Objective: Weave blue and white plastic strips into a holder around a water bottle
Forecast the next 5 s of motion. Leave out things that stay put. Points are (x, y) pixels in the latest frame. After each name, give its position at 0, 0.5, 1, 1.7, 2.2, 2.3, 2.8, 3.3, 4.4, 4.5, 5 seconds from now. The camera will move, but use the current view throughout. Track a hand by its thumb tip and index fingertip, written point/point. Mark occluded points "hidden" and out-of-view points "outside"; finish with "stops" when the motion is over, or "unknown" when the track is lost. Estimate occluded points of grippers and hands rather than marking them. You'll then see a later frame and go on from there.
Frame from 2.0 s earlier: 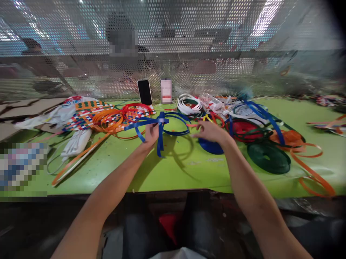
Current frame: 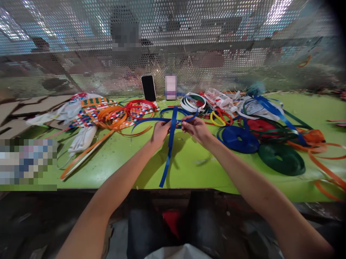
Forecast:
bunch of blue plastic strips: (174, 123) (176, 122) (176, 122) (178, 122) (179, 122) (180, 121) (181, 121) (181, 120) (183, 120) stops

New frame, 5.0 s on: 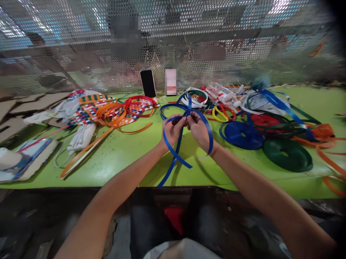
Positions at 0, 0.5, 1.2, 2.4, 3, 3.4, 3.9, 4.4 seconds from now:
left hand: (189, 116)/(187, 119) (189, 115)/(186, 118) (188, 115)/(188, 120) (190, 117)/(189, 121) (190, 118)/(190, 124) stops
right hand: (184, 114)/(188, 119) (183, 114)/(187, 119) (185, 113)/(189, 119) (186, 118)/(190, 123) (185, 120)/(193, 124) (185, 121)/(194, 123) (186, 121)/(194, 126) (185, 122)/(195, 126)

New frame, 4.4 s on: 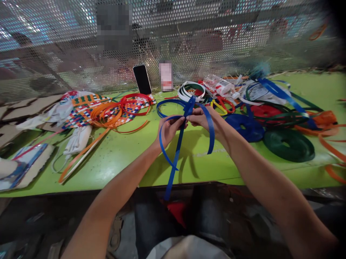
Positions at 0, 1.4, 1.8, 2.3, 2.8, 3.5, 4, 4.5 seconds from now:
left hand: (189, 117)/(188, 120) (187, 119)/(185, 122) (185, 116)/(184, 119) (186, 123)/(181, 118) (186, 121)/(182, 121) (184, 119)/(182, 120) (187, 123)/(181, 117) (184, 124)/(179, 119)
right hand: (182, 118)/(193, 122) (179, 121)/(188, 123) stops

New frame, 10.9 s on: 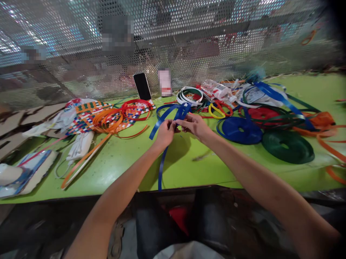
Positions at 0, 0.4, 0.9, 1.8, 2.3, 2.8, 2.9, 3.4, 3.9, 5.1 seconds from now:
bunch of blue plastic strips: (177, 123) (181, 125) (181, 126) (178, 133) (173, 135) (170, 136) (170, 137) stops
left hand: (177, 120)/(176, 124) (183, 122)/(179, 127) (178, 126)/(176, 130) (171, 136)/(169, 140) (167, 137)/(167, 141) (166, 136)/(165, 139) (166, 138)/(166, 140) (165, 137)/(167, 138) (162, 140)/(164, 141) (164, 139)/(168, 138)
right hand: (174, 123)/(179, 123) (181, 110)/(184, 118) (197, 97)/(203, 108) (205, 110)/(211, 113) (186, 123)/(184, 127) (167, 141)/(159, 140) (170, 137)/(164, 136) (172, 136)/(168, 136) (171, 137)/(167, 137) (175, 137)/(169, 139)

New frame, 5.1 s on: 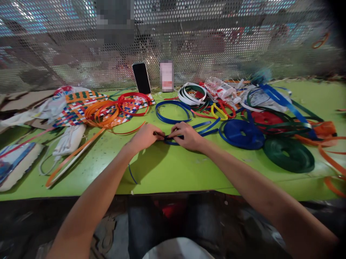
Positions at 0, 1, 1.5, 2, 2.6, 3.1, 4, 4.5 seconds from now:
right hand: (175, 137)/(167, 138) (169, 141)/(166, 138) stops

